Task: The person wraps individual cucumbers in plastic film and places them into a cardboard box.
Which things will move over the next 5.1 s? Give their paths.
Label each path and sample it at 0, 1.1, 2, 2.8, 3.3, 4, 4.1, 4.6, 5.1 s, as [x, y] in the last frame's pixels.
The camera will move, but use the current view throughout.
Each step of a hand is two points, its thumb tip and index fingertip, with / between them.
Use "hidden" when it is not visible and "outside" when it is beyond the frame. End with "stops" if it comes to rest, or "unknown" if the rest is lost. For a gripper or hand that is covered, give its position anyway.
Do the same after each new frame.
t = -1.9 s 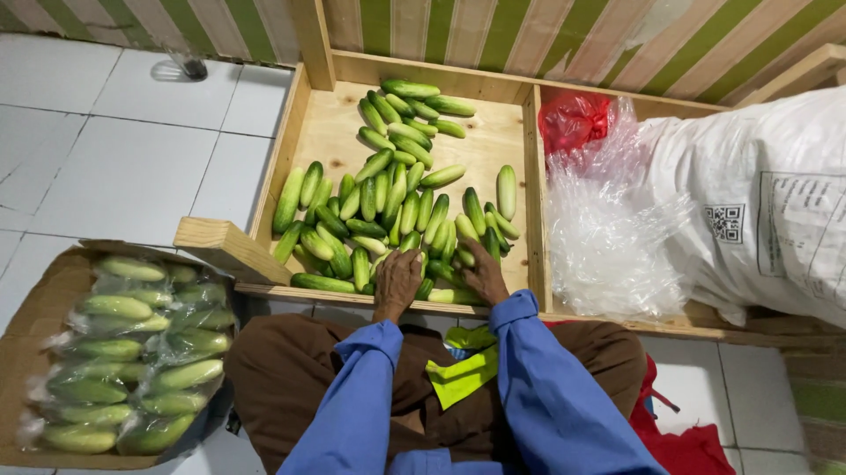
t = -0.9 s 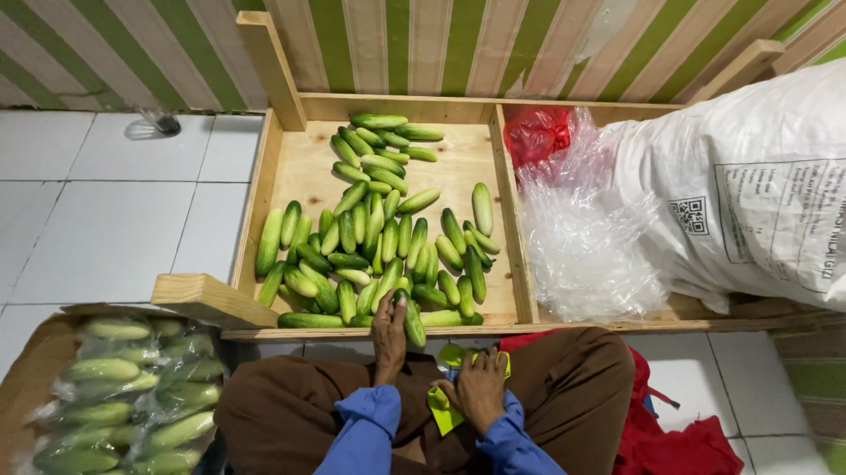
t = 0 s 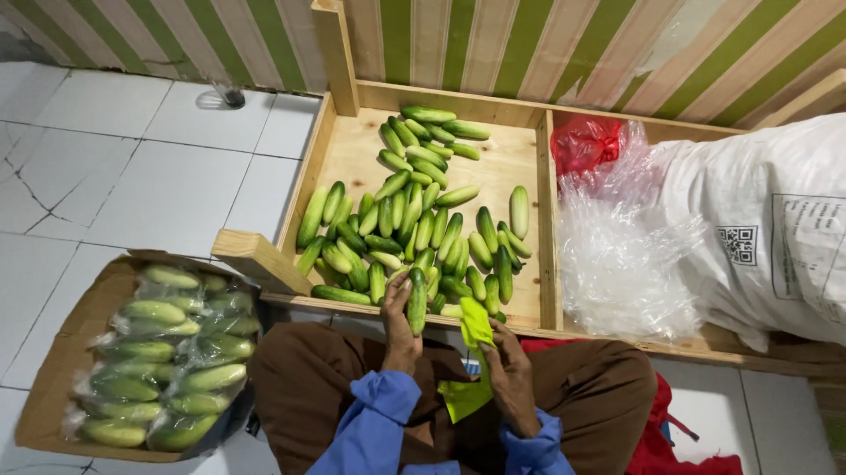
dark-tipped green cucumber: [418, 301] [452, 337] [460, 328] [459, 300] [434, 281] [557, 257] [577, 256] [581, 275] [577, 279]
neon yellow cloth: [472, 356] [467, 307] [476, 305] [477, 317] [453, 322] hidden hidden hidden hidden
left hand: [409, 282]/[411, 271] [448, 302]/[452, 288] [457, 306]/[457, 286] [455, 307]/[446, 279] [434, 274]/[443, 282] [568, 258]/[563, 253] [587, 253]/[585, 251] [591, 268]/[587, 273] [589, 275]/[584, 278]
right hand: [482, 345]/[480, 337] [480, 329]/[480, 312] [484, 318]/[487, 303] [483, 308]/[458, 301] [454, 336]/[458, 336] [634, 251]/[662, 252] [647, 252]/[675, 265] [622, 251]/[644, 256] [607, 250]/[638, 252]

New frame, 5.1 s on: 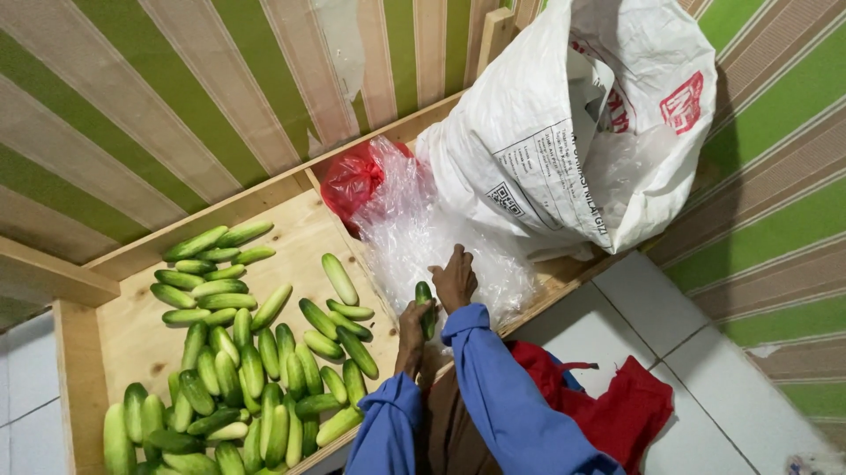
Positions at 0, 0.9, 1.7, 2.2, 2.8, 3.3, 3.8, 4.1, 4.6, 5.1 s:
dark-tipped green cucumber: [426, 307] [392, 343] [286, 451] [292, 470] [312, 424] [312, 443] [318, 412] [320, 406] [300, 430] [314, 425]
small clear plastic bag: hidden [417, 291] [268, 408] [247, 418] [179, 447] [257, 408] [258, 428] [252, 426] [237, 431] [256, 426]
left hand: [432, 298]/[432, 301] [386, 319]/[385, 302] [257, 429]/[274, 423] [243, 437]/[261, 432] [183, 456]/[189, 469] [237, 428]/[245, 417] [257, 434]/[254, 434] [296, 453]/[243, 433] [260, 438]/[260, 431] [293, 426]/[294, 417]
right hand: [431, 265]/[457, 248] [428, 266]/[419, 253] [330, 389]/[325, 370] outside/[281, 444] [319, 423]/[320, 398] [298, 441]/[289, 417] [296, 430]/[308, 419] [304, 422]/[315, 412] [294, 440]/[308, 418] [313, 445]/[319, 405]

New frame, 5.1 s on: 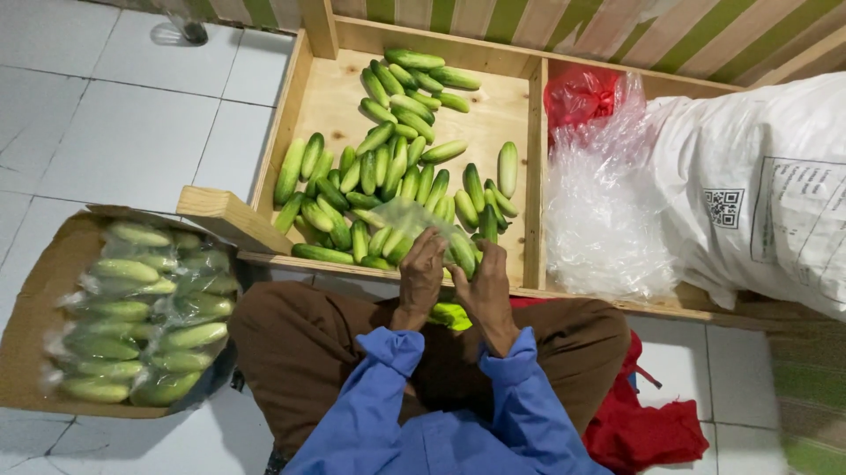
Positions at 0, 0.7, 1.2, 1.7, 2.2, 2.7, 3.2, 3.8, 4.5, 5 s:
dark-tipped green cucumber: [463, 255] [452, 242] [437, 247] [423, 253] [442, 245] [443, 244] [441, 248] [439, 244] [433, 255] [445, 255]
small clear plastic bag: [420, 224] [406, 209] [404, 214] [427, 240] [448, 238] [449, 237] [446, 242] [442, 239] [436, 249] [448, 246]
left hand: [443, 244]/[445, 239] [451, 227]/[449, 228] [441, 216]/[444, 220] [434, 233]/[429, 211] [435, 224]/[443, 220] [430, 219]/[436, 219] [443, 221]/[437, 220] [449, 218]/[439, 219] [433, 235]/[438, 237] [448, 226]/[453, 231]
right hand: [452, 267]/[476, 244] [455, 251]/[462, 236] [444, 249]/[439, 239] [454, 226]/[452, 225] [478, 222]/[481, 217] [478, 220]/[476, 216] [469, 219]/[468, 216] [449, 229]/[454, 205] [453, 233]/[460, 225] [457, 233]/[463, 221]

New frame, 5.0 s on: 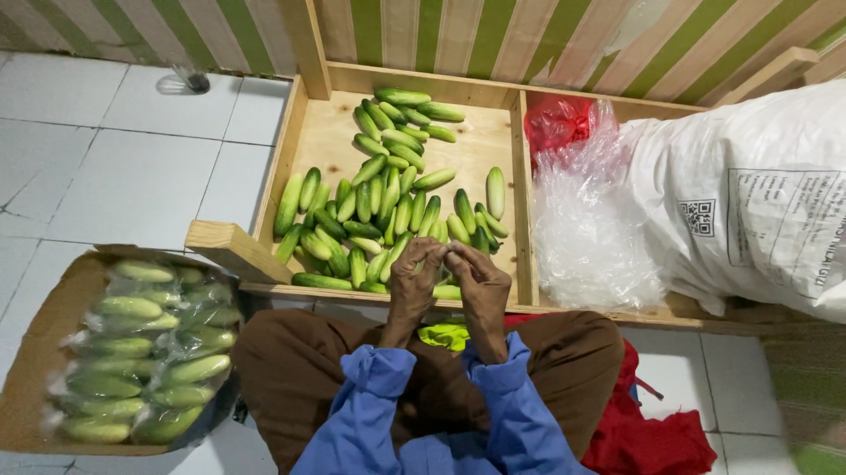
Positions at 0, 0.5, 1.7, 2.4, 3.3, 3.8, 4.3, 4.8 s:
dark-tipped green cucumber: [440, 273] [440, 275] [422, 295] [430, 292] [419, 278] [434, 246] [437, 270] [434, 274]
small clear plastic bag: [443, 265] [442, 269] [428, 285] [436, 281] [424, 271] [433, 242] [435, 277] [433, 281]
left hand: [441, 246]/[447, 251] [447, 254]/[444, 246] [455, 262]/[459, 267] [453, 257]/[453, 268] [443, 247]/[441, 235] [424, 251]/[456, 265] [431, 296]/[438, 303] [431, 298]/[425, 301]
right hand: [450, 252]/[455, 241] [453, 251]/[457, 243] [454, 263]/[453, 249] [455, 267]/[455, 246] [440, 241]/[440, 238] [447, 256]/[448, 250] [442, 320]/[443, 318] [435, 323]/[437, 317]

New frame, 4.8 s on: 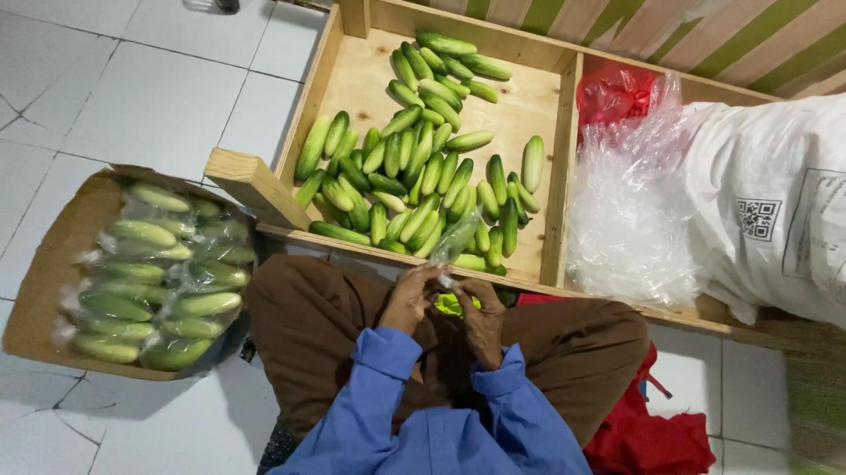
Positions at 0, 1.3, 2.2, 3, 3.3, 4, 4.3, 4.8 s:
dark-tipped green cucumber: [456, 239] [455, 249] [455, 254] [438, 247] [433, 249] [427, 259] [424, 257] [401, 242]
small clear plastic bag: [453, 245] [454, 240] [454, 245] [438, 238] [433, 240] [426, 249] [422, 248] [396, 233]
left hand: [449, 263]/[442, 265] [449, 232]/[450, 226] [456, 241]/[455, 223] [429, 228]/[431, 230] [424, 223]/[430, 232] [429, 235]/[424, 221] [424, 229]/[419, 221] [391, 219]/[393, 214]
right hand: [450, 289]/[453, 283] [456, 227]/[464, 220] [457, 233]/[454, 236] [443, 230]/[443, 227] [432, 230]/[434, 225] [427, 222]/[427, 228] [418, 224]/[420, 229] [381, 212]/[387, 224]

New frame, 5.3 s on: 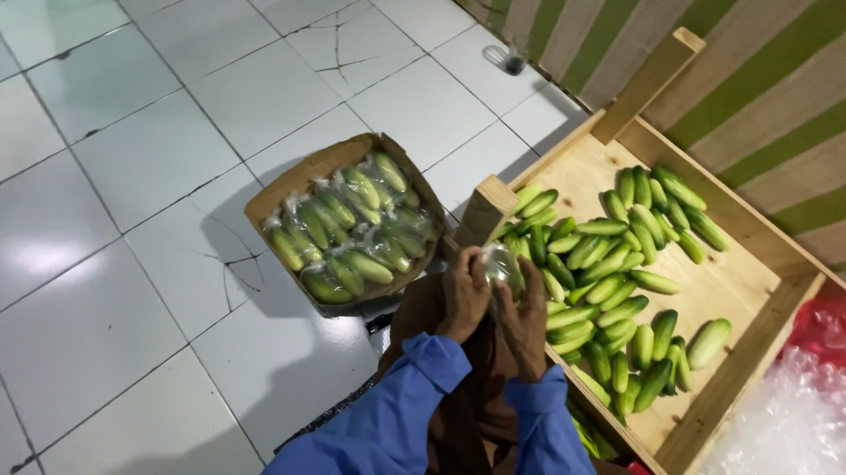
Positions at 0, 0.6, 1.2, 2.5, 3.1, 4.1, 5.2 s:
dark-tipped green cucumber: [504, 269] [392, 249] [406, 226] stops
small clear plastic bag: [500, 265] [390, 244] [405, 223] stops
left hand: [480, 255]/[481, 251] [367, 229]/[370, 229] [381, 209]/[383, 209] [399, 218]/[395, 218] [423, 241]/[430, 232] [546, 338]/[549, 331] [560, 336]/[575, 313]
right hand: [498, 282]/[523, 258] [392, 281]/[412, 250] [402, 274]/[414, 275] [408, 269]/[407, 238] [426, 259]/[433, 256] [587, 327]/[601, 326] [590, 324]/[610, 323]

